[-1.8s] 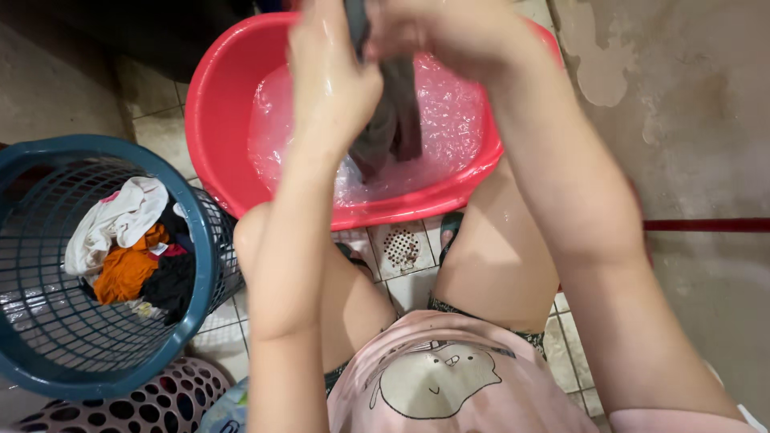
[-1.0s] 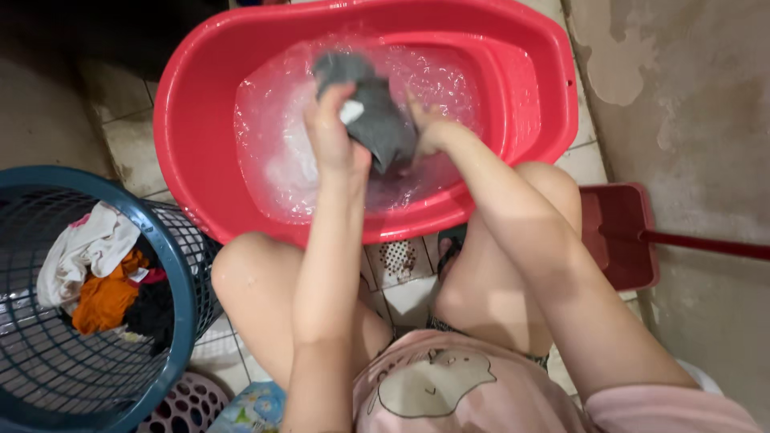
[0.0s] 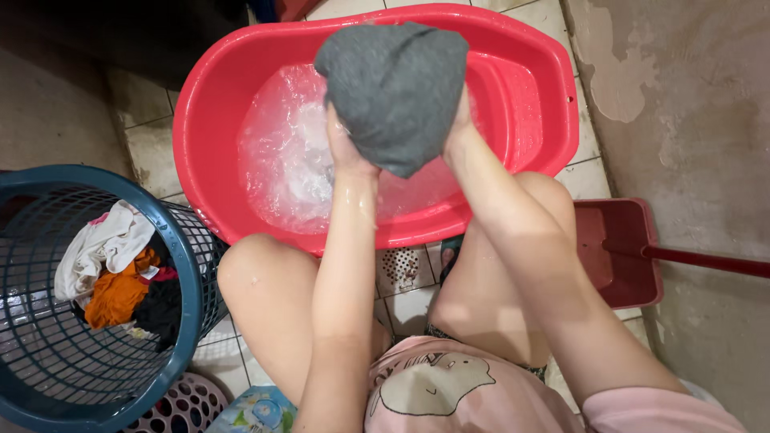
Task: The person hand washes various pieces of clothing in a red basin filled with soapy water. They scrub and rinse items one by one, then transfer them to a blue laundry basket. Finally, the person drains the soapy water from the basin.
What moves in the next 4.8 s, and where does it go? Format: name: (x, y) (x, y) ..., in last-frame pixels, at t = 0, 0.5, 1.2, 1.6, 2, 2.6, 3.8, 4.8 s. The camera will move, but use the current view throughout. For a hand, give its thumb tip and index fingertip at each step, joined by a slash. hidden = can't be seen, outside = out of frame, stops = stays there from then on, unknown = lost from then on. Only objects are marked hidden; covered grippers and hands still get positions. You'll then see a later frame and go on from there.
gray garment: (395, 94) (382, 110) (423, 156) (423, 201) (330, 105) (70, 216) (114, 260) (114, 260)
white printed garment: (307, 156) (307, 156) (307, 156) (307, 156) (307, 156) (307, 156) (343, 142) (368, 131)
left hand: (331, 100)/(363, 82) (318, 105)/(361, 89) (431, 212)/(427, 207) (432, 243)/(429, 237) (250, 143)/(264, 121) (18, 313)/(30, 255) (371, 173)/(360, 165) (345, 154)/(345, 144)
right hand: (461, 50)/(416, 44) (431, 82)/(403, 58) (392, 150)/(377, 153) (387, 186)/(384, 191) (392, 58)/(352, 62) (116, 202)/(99, 157) (377, 164)/(380, 171) (409, 168)/(406, 159)

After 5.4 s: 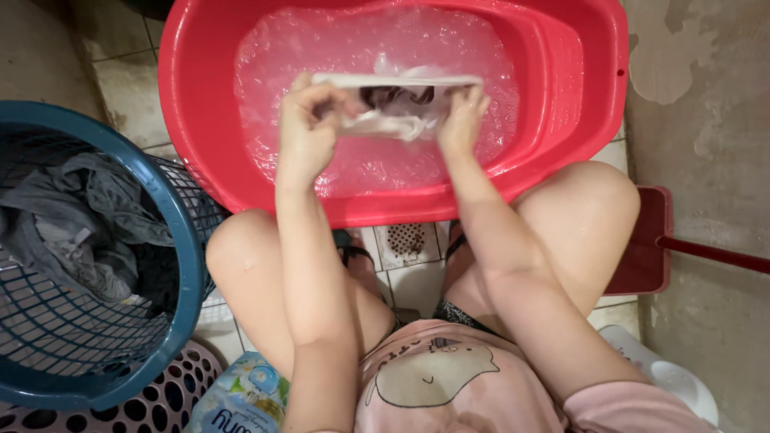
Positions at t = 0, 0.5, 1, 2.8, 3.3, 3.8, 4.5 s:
white printed garment: (395, 106) (404, 126) (405, 111) (411, 122) (481, 155) (386, 101) (395, 86)
left hand: (337, 121)/(341, 97) (367, 159)/(360, 138) (353, 114)/(344, 88) (355, 170)/(346, 160) (461, 40)/outside (383, 121)/(383, 115) (304, 71)/(349, 80)
right hand: (446, 112)/(447, 94) (431, 164)/(425, 136) (465, 116)/(458, 94) (446, 163)/(437, 143) unknown

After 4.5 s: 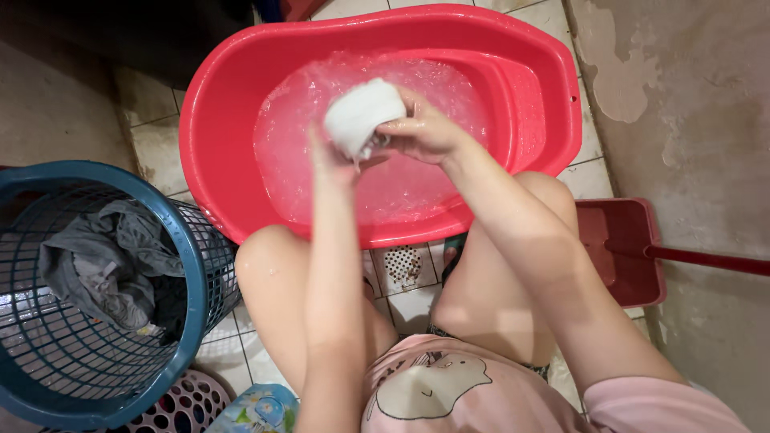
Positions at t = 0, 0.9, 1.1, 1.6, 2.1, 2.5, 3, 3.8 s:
white printed garment: (365, 117) (423, 124) (417, 143) (392, 173) (374, 152) (393, 104) (397, 211) (39, 286)
left hand: (305, 120)/(343, 126) (452, 162)/(444, 157) (438, 177)/(432, 169) (358, 169)/(356, 180) (332, 150)/(375, 142) (405, 110)/(395, 98) (434, 250)/(431, 239) (47, 303)/(47, 299)
right hand: (390, 123)/(371, 89) (396, 103)/(386, 112) (392, 128)/(387, 134) (432, 155)/(412, 157) (383, 136)/(381, 127) (426, 71)/(386, 75) (369, 198)/(379, 207) (244, 284)/(202, 250)

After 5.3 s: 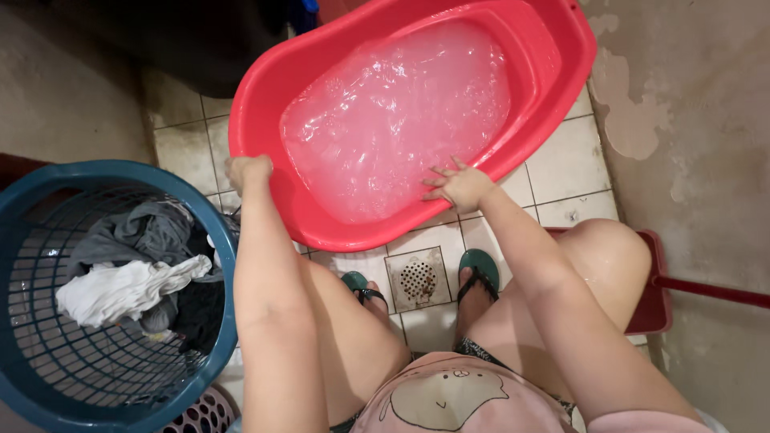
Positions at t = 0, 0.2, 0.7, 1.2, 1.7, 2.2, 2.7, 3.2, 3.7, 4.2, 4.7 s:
red plastic basin: (407, 118) (404, 108) (411, 101) (418, 90) (426, 82) (410, 79) (413, 88) (419, 86) (420, 88) (437, 82) (442, 81)
left hand: (264, 159)/(237, 162) (262, 173)/(251, 175) (259, 135)/(238, 157) (266, 113)/(241, 130) (261, 64)/(234, 84) (251, 64)/(225, 86) (254, 72)/(229, 93) (255, 79)/(233, 101) (255, 78)/(232, 99) (402, 224)/(398, 148) (398, 218)/(375, 179)
right hand: (456, 214)/(425, 198) (459, 193)/(426, 177) (446, 203)/(407, 188) (398, 234)/(385, 196) (402, 237)/(389, 199) (397, 226)/(378, 185) (398, 228)/(373, 191) (396, 230)/(372, 194) (395, 230)/(371, 194) (404, 223)/(389, 180) (407, 211)/(393, 174)

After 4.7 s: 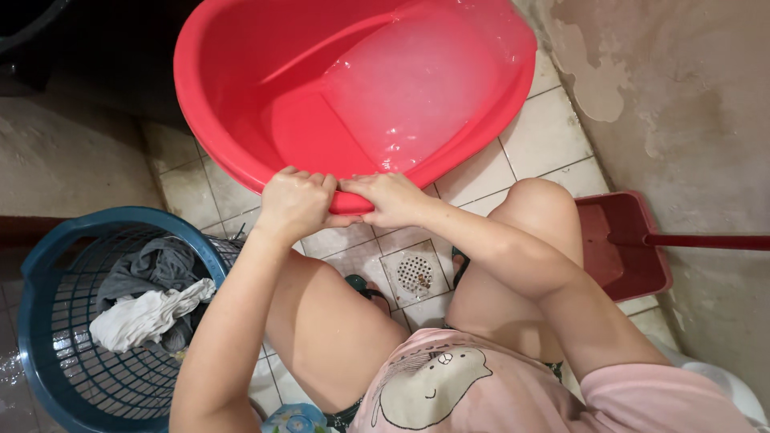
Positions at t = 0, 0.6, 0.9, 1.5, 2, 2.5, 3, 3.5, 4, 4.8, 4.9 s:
red plastic basin: (357, 90) (363, 89) (369, 85) (373, 89) (369, 87) (365, 83) (367, 76) stops
left hand: (352, 226)/(321, 194) (357, 218)/(323, 190) (360, 219)/(330, 190) (362, 221)/(334, 190) (359, 223)/(333, 188) (360, 219)/(333, 186) (362, 219)/(335, 183) (362, 216)/(334, 181) (363, 209)/(331, 179) stops
right hand: (363, 217)/(342, 184) (366, 217)/(345, 187) (368, 220)/(356, 196) (373, 220)/(358, 198) (372, 218)/(355, 196) (374, 215)/(353, 191) (379, 213)/(359, 185) (381, 210)/(360, 180) (382, 204)/(366, 182) stops

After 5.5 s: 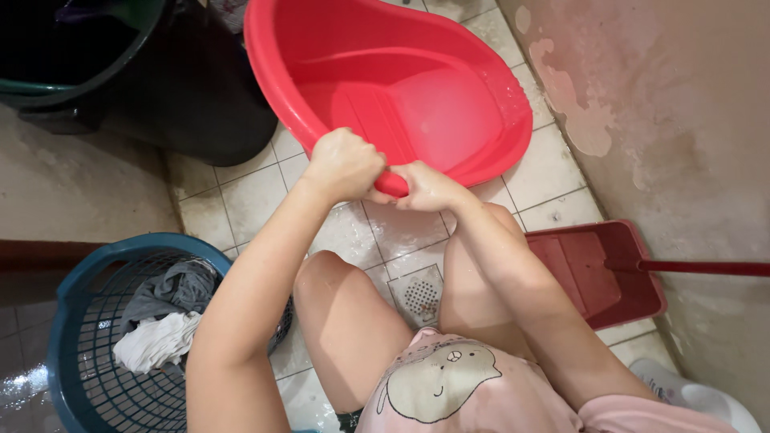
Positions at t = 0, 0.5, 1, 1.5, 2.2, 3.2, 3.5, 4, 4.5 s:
red plastic basin: (391, 94) (394, 86) (395, 77) (399, 65) (407, 52) (427, 44) (426, 44) (427, 42) (436, 35)
left hand: (383, 207)/(355, 177) (390, 197)/(363, 161) (393, 190)/(363, 153) (402, 186)/(384, 138) (421, 176)/(396, 134) (432, 170)/(410, 126) (430, 171)/(410, 126) (434, 166)/(420, 124) (451, 153)/(441, 125)
right hand: (402, 204)/(386, 181) (406, 195)/(384, 161) (410, 188)/(390, 162) (418, 181)/(402, 148) (436, 171)/(423, 141) (438, 166)/(434, 133) (438, 165)/(436, 134) (443, 161)/(442, 135) (447, 156)/(454, 137)

